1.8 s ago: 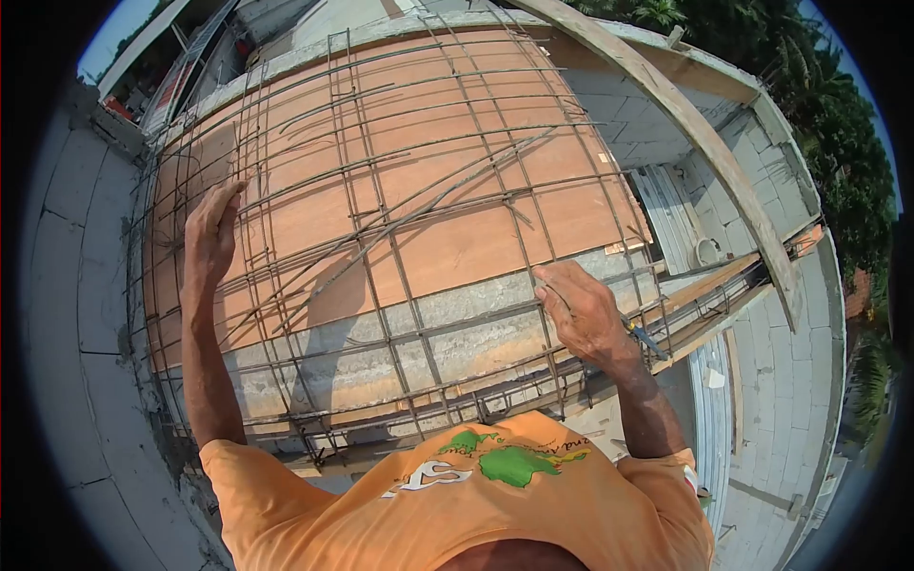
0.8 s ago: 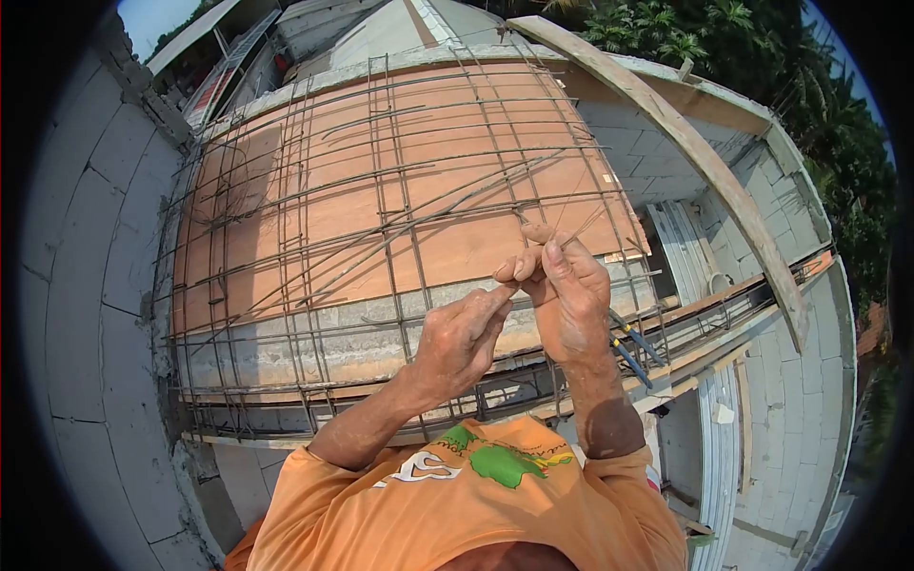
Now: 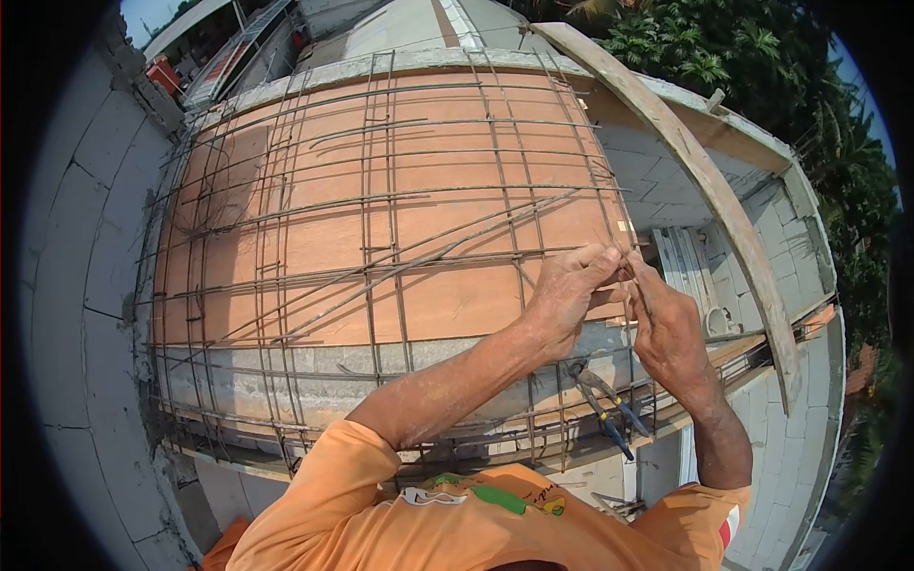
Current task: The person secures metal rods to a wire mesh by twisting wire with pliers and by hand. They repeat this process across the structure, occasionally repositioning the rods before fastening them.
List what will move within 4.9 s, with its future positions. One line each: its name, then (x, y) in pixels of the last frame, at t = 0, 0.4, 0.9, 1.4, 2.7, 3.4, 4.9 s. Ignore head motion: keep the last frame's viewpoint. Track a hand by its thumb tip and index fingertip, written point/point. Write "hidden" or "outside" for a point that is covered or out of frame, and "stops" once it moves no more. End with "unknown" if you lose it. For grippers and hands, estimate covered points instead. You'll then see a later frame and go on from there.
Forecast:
thin piece of tie wire: (621, 253) (597, 246) (643, 203) (650, 160) (573, 125) (571, 117) (573, 110)
left hand: (616, 245)/(632, 255) (590, 234)/(603, 239) (623, 195)/(621, 206) (564, 112)/(560, 108) (566, 120)/(556, 121) (566, 111)/(560, 113) (569, 113)/(570, 93)
right hand: (635, 285)/(634, 253) (620, 288)/(612, 246) (661, 226)/(660, 212) (665, 168)/(664, 168) (582, 130)/(582, 129) (584, 129)/(582, 120) (576, 114)/(577, 114)

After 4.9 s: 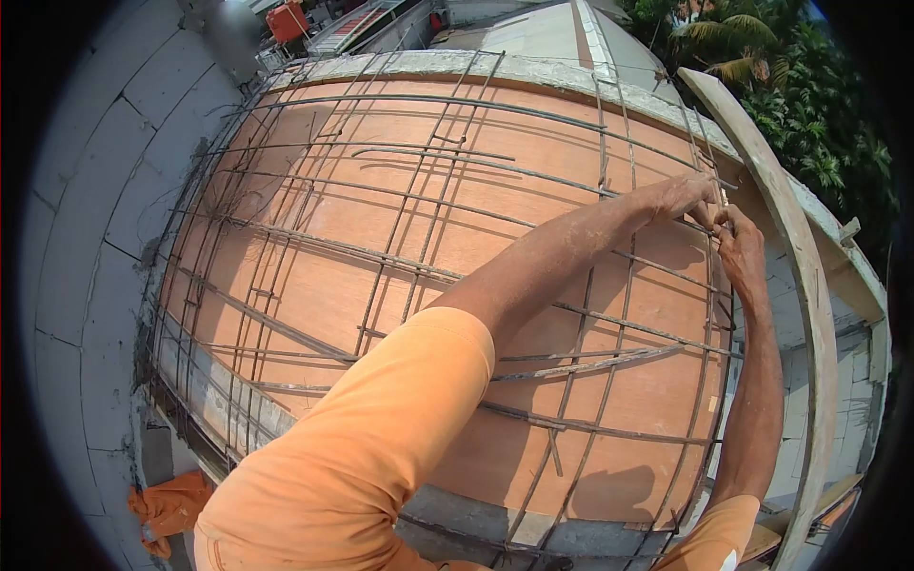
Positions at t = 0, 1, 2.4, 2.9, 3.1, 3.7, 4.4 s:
pliers with blue and yellow handles: outside outside outside outside outside outside (654, 562)
thin piece of tie wire: (718, 213) (726, 240) (724, 224) (722, 229) (722, 231) (720, 239) (712, 235)
left hand: (712, 216)/(720, 184) (718, 245)/(713, 229) (717, 234)/(714, 227) (714, 242)/(705, 230) (713, 238)/(704, 226) (720, 236)/(714, 227) (722, 238)/(713, 225)
right hand: (720, 220)/(722, 220) (742, 252)/(744, 254) (742, 215)/(740, 206) outside outside outside outside

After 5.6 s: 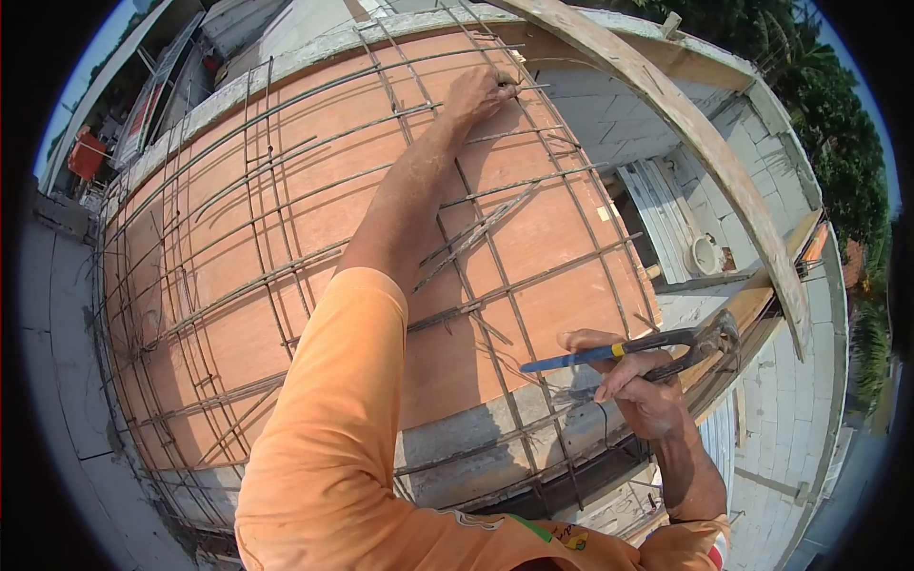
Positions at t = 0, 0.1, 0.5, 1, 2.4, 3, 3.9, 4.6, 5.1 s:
pliers with blue and yellow handles: (657, 354) (659, 344) (701, 204) (602, 83) (578, 92) (566, 73) (568, 76) (562, 93) (566, 91)
left hand: (519, 85)/(511, 83) (518, 85)/(513, 83) (516, 87)/(514, 83) (513, 87)/(511, 83) (500, 69)/(504, 60) (507, 69)/(550, 80) (544, 54)/(558, 70) (517, 53)/(542, 64) (532, 56)/(546, 71)
right hand: (609, 397)/(607, 396) (630, 383)/(622, 377) (693, 231)/(685, 225) (597, 89)/(599, 79) (559, 104)/(573, 94) (570, 77)/(575, 75) (591, 96)/(560, 59) (582, 113)/(589, 122) (625, 95)/(592, 63)

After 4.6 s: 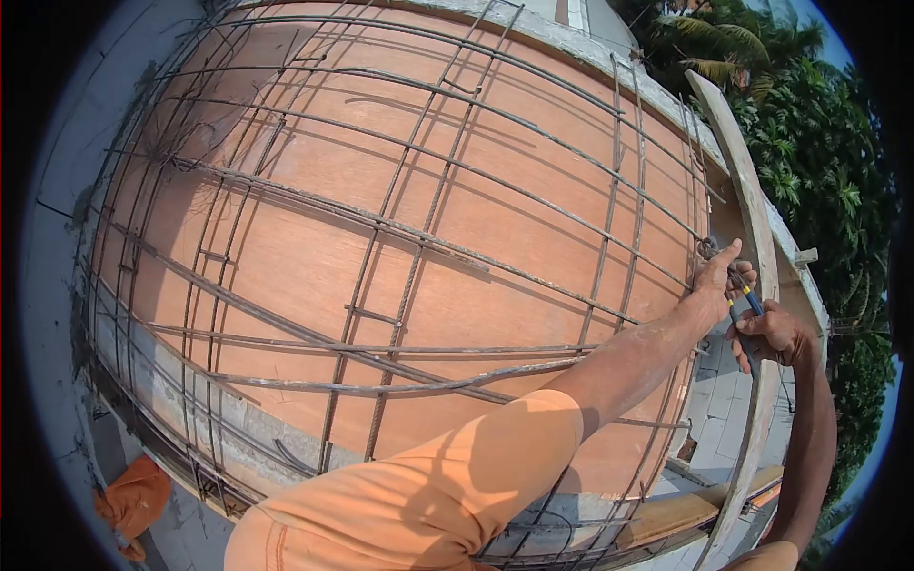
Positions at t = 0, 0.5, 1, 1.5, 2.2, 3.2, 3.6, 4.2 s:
long steel rod with a curved end: (528, 126) (528, 126) (550, 93) (574, 105) (578, 94) (564, 109) (557, 79) (553, 114)
right hand: (741, 321)/(738, 329) (768, 325)/(774, 288) (783, 314)/(784, 307) (754, 325)/(742, 331) (778, 323)/(782, 290) (751, 341)/(765, 292) (773, 334)/(773, 287) (771, 313)/(758, 317)

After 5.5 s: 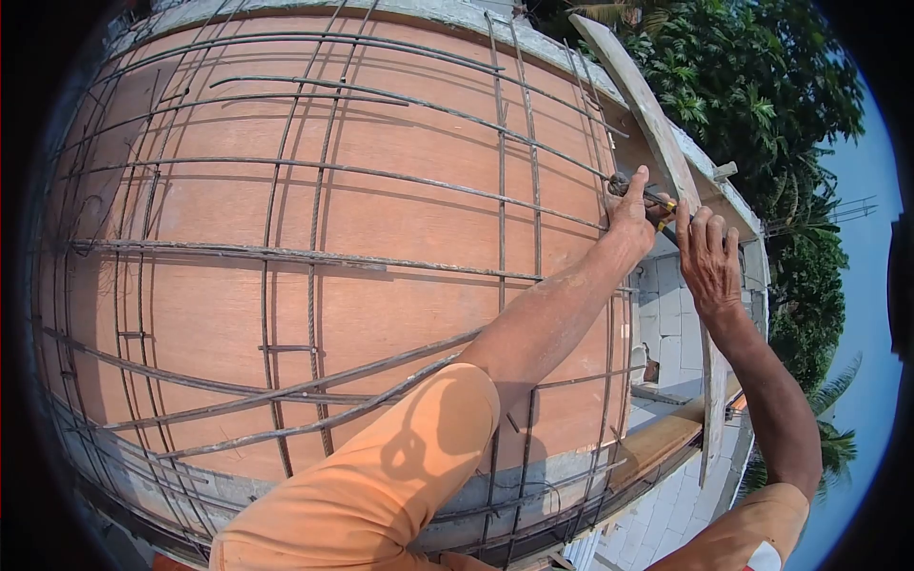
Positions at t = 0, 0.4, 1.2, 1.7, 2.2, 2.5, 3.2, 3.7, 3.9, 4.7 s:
pliers with blue and yellow handles: (657, 207) (664, 224) (669, 218) (663, 218) (665, 227) (662, 221) (676, 237) (644, 416) (560, 459) (519, 485)
left hand: (636, 157)/(639, 176) (641, 160)/(649, 179) (639, 160)/(651, 185) (648, 173)/(646, 180) (642, 164)/(649, 183) (639, 161)/(649, 181) (652, 153)/(666, 179) (477, 29)/(467, 28) (257, 121)/(258, 112) (274, 83)/(284, 52)
right hand: (697, 230)/(690, 195) (691, 249)/(682, 249) (700, 246)/(701, 244) (694, 261)/(701, 220) (687, 251)/(687, 264) (673, 275)/(695, 247) (684, 273)/(677, 275) (625, 429)/(617, 419) (551, 478)/(547, 472) (524, 505)/(523, 496)

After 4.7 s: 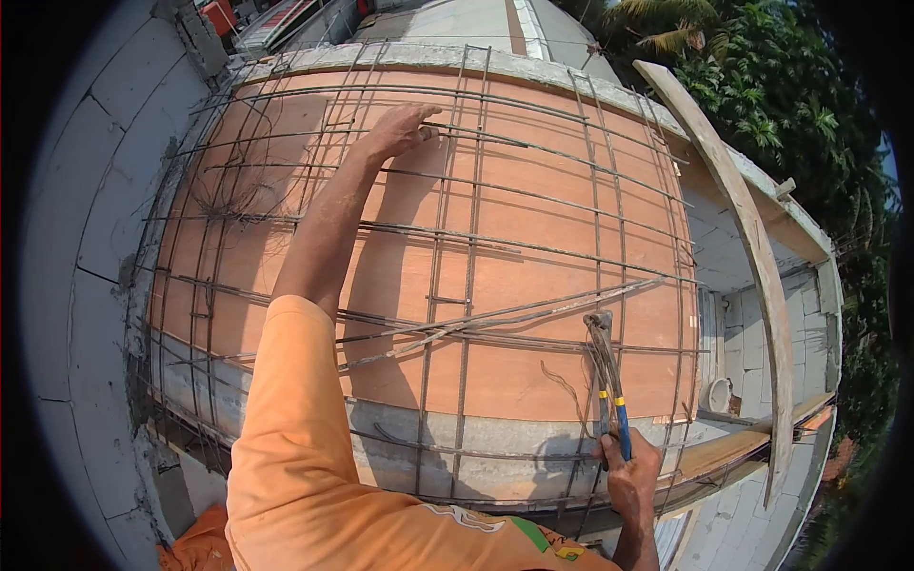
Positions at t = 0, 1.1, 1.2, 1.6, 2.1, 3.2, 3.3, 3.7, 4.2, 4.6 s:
pliers with blue and yellow handles: (607, 383) (562, 350) (565, 353) (575, 358) (539, 387) stops
thin piece of tie wire: hidden hidden hidden hidden (658, 312) (511, 163) (518, 161) (497, 209) (485, 260) (469, 267)
long steel rod with a curved end: (543, 148) (538, 156) (535, 154) (537, 155) (526, 153) (507, 154) stops
left hand: (430, 125)/(434, 103) (431, 136)/(434, 133) (433, 134)/(436, 131) (434, 133)/(434, 131) (432, 134)/(434, 132) (425, 118)/(429, 109) (431, 124)/(443, 118) (426, 156)/(458, 170) (422, 200)/(465, 195) (437, 226)/(489, 236)
right hand: (607, 434)/(607, 432) (577, 394)/(580, 390) (575, 394)/(580, 388) (597, 394)/(611, 372) (661, 359)/(666, 339) (541, 192)/(571, 224) (548, 191)/(573, 219) (532, 248)/(548, 248) (532, 301)/(535, 276) (482, 280)/(490, 225)

